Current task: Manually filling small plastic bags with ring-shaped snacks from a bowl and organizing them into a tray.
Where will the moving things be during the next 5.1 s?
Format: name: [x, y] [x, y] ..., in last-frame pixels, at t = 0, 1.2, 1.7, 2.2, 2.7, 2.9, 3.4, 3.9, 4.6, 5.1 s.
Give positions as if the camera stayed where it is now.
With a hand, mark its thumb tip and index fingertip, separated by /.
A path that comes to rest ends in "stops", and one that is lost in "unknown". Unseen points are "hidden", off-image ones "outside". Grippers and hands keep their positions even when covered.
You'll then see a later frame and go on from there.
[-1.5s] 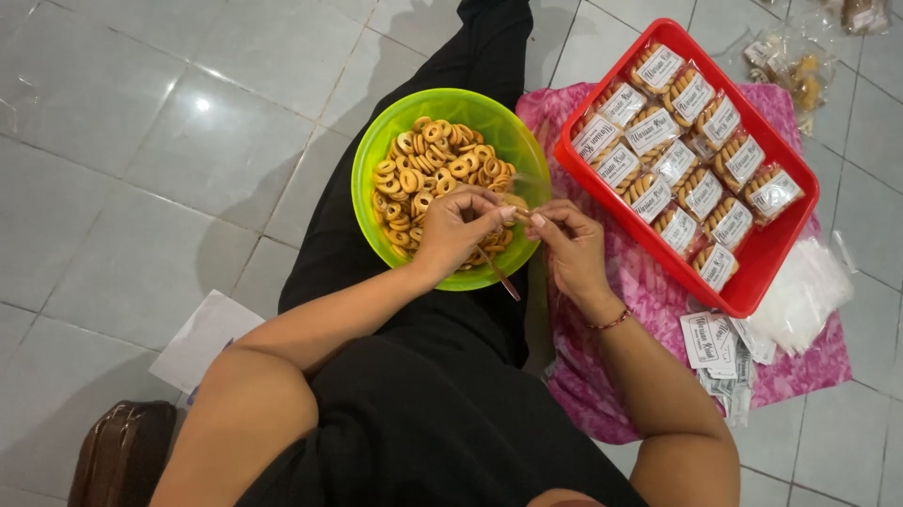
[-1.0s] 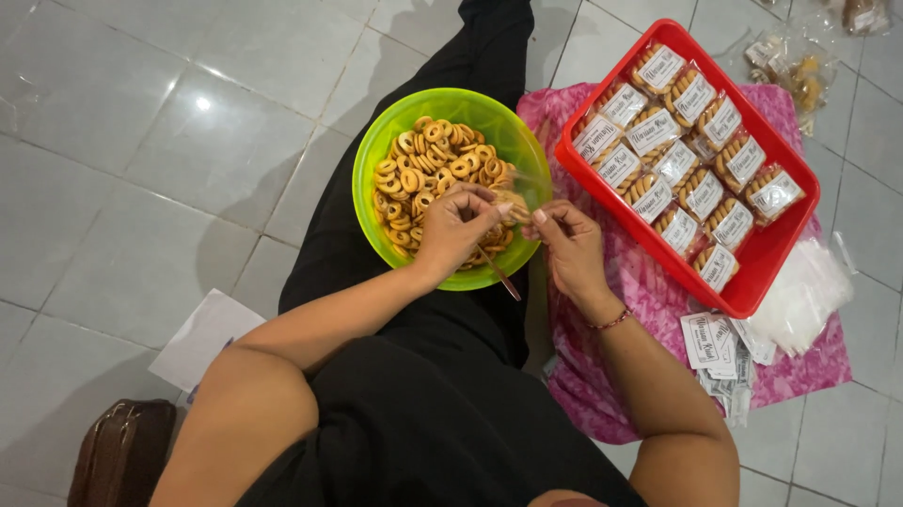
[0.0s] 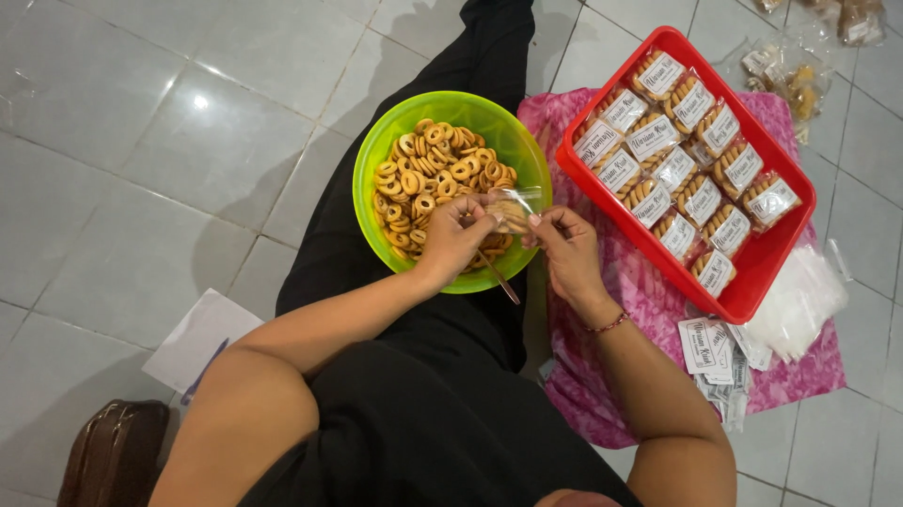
labeled snack packet: [511, 213] [507, 223] [517, 220] [507, 223] [508, 227] [503, 229] [490, 227] hidden hidden [645, 174]
green bowl of ring snacks: [451, 192] [451, 192] [451, 192] [451, 192] [451, 192] [451, 192] [451, 192] [451, 192] [469, 203] [481, 251]
left hand: [499, 220]/[488, 227] [490, 203]/[479, 199] [508, 233]/[492, 164] [503, 223]/[503, 195] [505, 224]/[501, 197] [500, 230]/[494, 204] [491, 231]/[486, 203] [391, 201]/[360, 155] [383, 236]/[380, 198] [403, 211]/[414, 185]
right hand: [533, 216]/[538, 229] [513, 239]/[517, 213] [520, 233]/[517, 211] [521, 237]/[531, 195] [513, 238]/[529, 188] [513, 238]/[531, 189] [506, 242]/[534, 189] [701, 207]/[709, 195] [651, 162]/[656, 152] [666, 212]/[694, 189]

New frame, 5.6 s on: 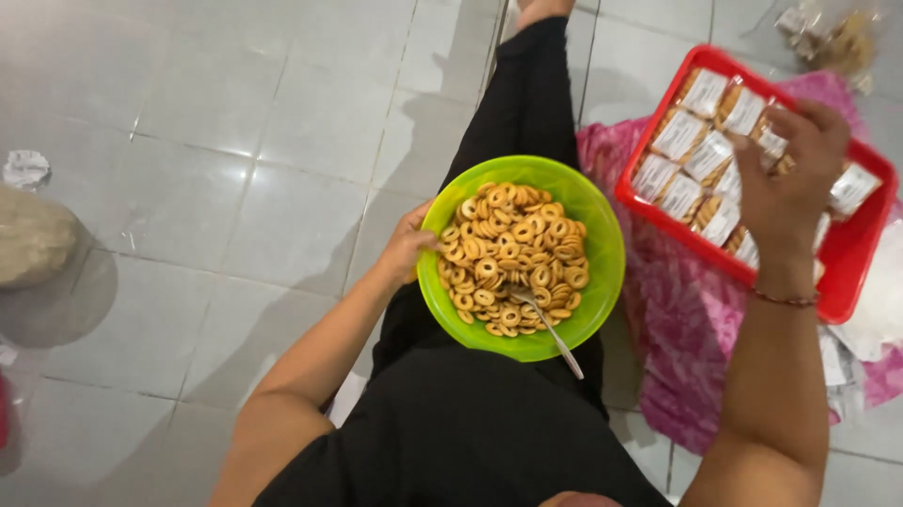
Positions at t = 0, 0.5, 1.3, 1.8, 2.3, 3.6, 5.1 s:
green bowl of ring snacks: [521, 258] [521, 258] [493, 235] [521, 269] [517, 231] [488, 216] [498, 237]
left hand: [432, 248]/[451, 202] [437, 272]/[446, 222] [410, 226]/[421, 180] [445, 260]/[449, 223] [437, 232]/[448, 189] [418, 226]/[421, 203] [447, 210]/[435, 178]
right hand: [736, 138]/[765, 114] [627, 92]/[640, 59] unknown

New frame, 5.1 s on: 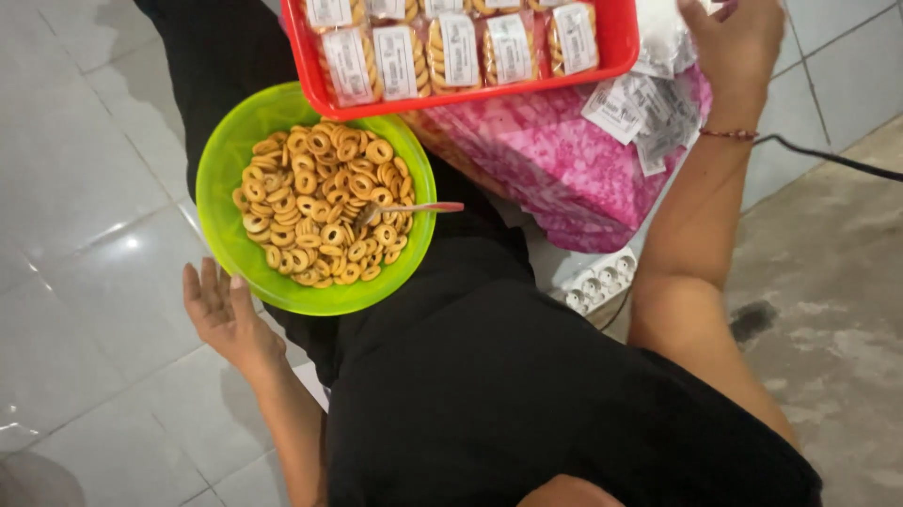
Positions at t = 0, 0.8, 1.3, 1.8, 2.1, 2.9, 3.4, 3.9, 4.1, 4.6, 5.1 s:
metal spoon: [408, 208] [408, 208] [408, 208] [408, 208] [408, 208] [378, 225] [348, 213] [331, 215] [338, 226] [349, 197] [353, 205]
small clear plastic bag: hidden hidden [267, 252] [261, 285] [282, 306] [206, 305] [221, 300] [225, 296] [224, 297] [223, 297] [237, 288]
left hand: [241, 284]/[193, 268] [231, 275]/[170, 264] [190, 270]/[213, 222] [244, 265]/[240, 242] [284, 275]/[268, 249] [203, 315]/[183, 304] [215, 309]/[197, 296] [218, 304]/[201, 292] [217, 304]/[200, 292] [215, 304]/[198, 292] [224, 293]/[205, 280]
right hand: [686, 6]/[713, 3] outside [282, 230]/[267, 196] [268, 275]/[238, 227] [278, 297]/[241, 289] [387, 241]/[388, 228] [338, 221]/[327, 214] [341, 218]/[322, 211] [341, 236]/[325, 231] [340, 199]/[328, 190] [339, 208]/[329, 206]

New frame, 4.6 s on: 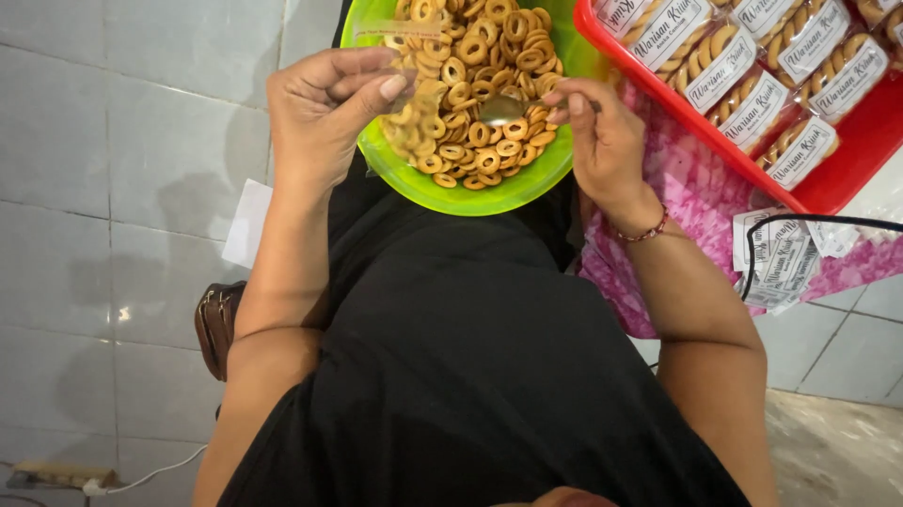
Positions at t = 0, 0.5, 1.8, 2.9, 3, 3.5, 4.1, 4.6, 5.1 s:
metal spoon: [540, 104] [543, 115] [544, 122] [522, 110] [522, 116] [545, 102] [547, 130] [550, 108] [538, 108]
small clear plastic bag: [405, 87] [415, 91] [413, 101] [429, 108] [430, 107] [436, 110] [432, 112] [436, 125] [437, 132]
ring-shaped snack: hidden hidden hidden hidden hidden hidden [482, 175] [474, 110] [454, 110]
left hand: [395, 87]/[387, 59] [406, 84]/[391, 53] [399, 100]/[392, 70] [424, 107]/[420, 82] [426, 102]/[422, 79] [428, 104]/[425, 82] [428, 105]/[426, 80] [436, 117]/[437, 79] [443, 126]/[444, 88]
right hand: [569, 102]/[562, 84] [571, 110]/[554, 99] [572, 112]/[563, 101] [555, 125]/[543, 110] [549, 129]/[539, 115] [597, 87]/[579, 83] [601, 84]/[579, 90] [636, 90]/[619, 79] [610, 108]/[584, 94]

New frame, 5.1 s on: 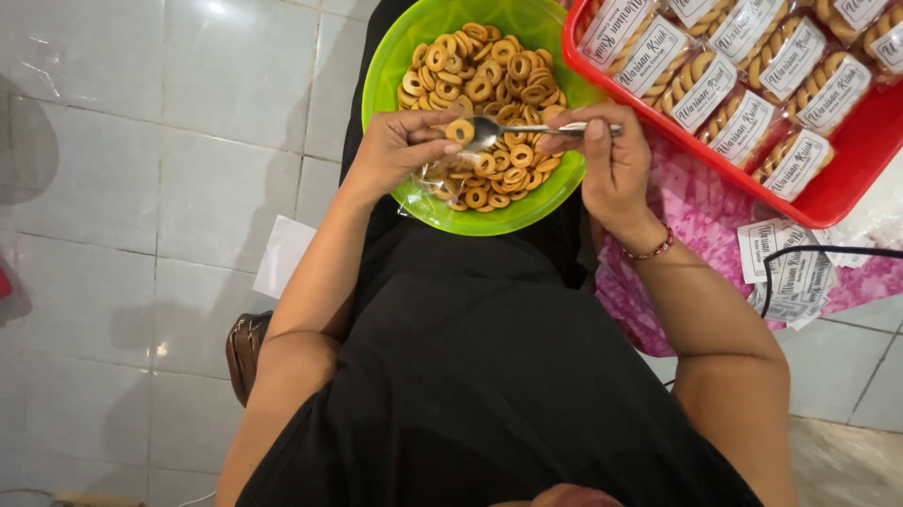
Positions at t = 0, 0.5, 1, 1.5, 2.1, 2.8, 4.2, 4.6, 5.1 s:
metal spoon: [539, 130] [507, 130] [506, 117] [508, 107] [602, 100] [547, 131] [673, 151] [646, 148] [611, 135]
small clear plastic bag: [447, 155] [452, 130] [465, 97] [474, 84] [443, 69] [452, 69] [506, 114] [509, 119] [525, 121]
ring-shaped snack: [460, 132] [452, 139] hidden hidden [417, 95] [418, 104] [463, 143] [467, 148] [468, 158]
ring-shaped snack: hidden hidden hidden hidden hidden hidden [578, 112] [559, 104] [482, 137]
left hand: [452, 150]/[453, 116] [427, 126]/[445, 114] [434, 135]/[438, 71] [414, 88]/[427, 76] [396, 86]/[402, 70] [398, 93]/[404, 76] [454, 131]/[463, 113] [461, 136]/[469, 119] [467, 145]/[468, 121]
right hand: [601, 124]/[578, 114] [561, 163]/[540, 148] [568, 164]/[542, 144] [562, 166]/[541, 142] [678, 150]/[674, 118] [573, 133]/[569, 112] [761, 173]/[759, 149] [706, 168]/[711, 147] [691, 179]/[680, 147]

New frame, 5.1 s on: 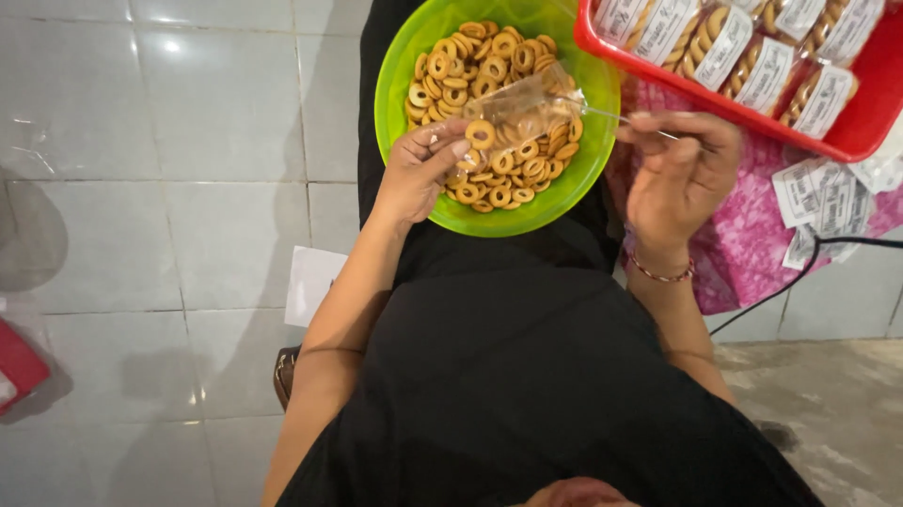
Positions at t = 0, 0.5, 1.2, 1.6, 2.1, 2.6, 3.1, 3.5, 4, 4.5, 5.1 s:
metal spoon: [607, 115] [572, 124] [554, 133] [553, 134] [566, 119] [569, 116] [577, 151] [579, 156] [603, 151] [659, 150] [561, 147]
small clear plastic bag: [519, 113] [520, 126] [520, 125] [520, 129] [495, 116] [480, 125] [509, 157] [501, 152] [492, 155] [461, 122] [370, 62]
ring-shaped snack: [480, 135] [468, 140] [453, 140] [457, 143] [444, 142] [432, 147] [457, 140] [443, 136] [441, 147] [393, 136] [333, 111]
left hand: [465, 145]/[464, 121] [472, 150]/[470, 125] [472, 154]/[473, 129] [474, 153]/[475, 129] [463, 146]/[466, 125] [453, 148]/[456, 128] [470, 149]/[473, 131] [455, 145]/[462, 131] [451, 152]/[457, 133] [402, 140]/[401, 130] [344, 113]/[336, 92]
right hand: [694, 147]/[679, 116] [675, 144]/[656, 125] [645, 151]/[620, 140] [650, 148]/[625, 139] [666, 135]/[642, 121] [670, 126]/[646, 111] [694, 145]/[664, 130] [704, 156]/[671, 141] [738, 161]/[706, 135] [794, 170]/[771, 139] [638, 135]/[614, 123]

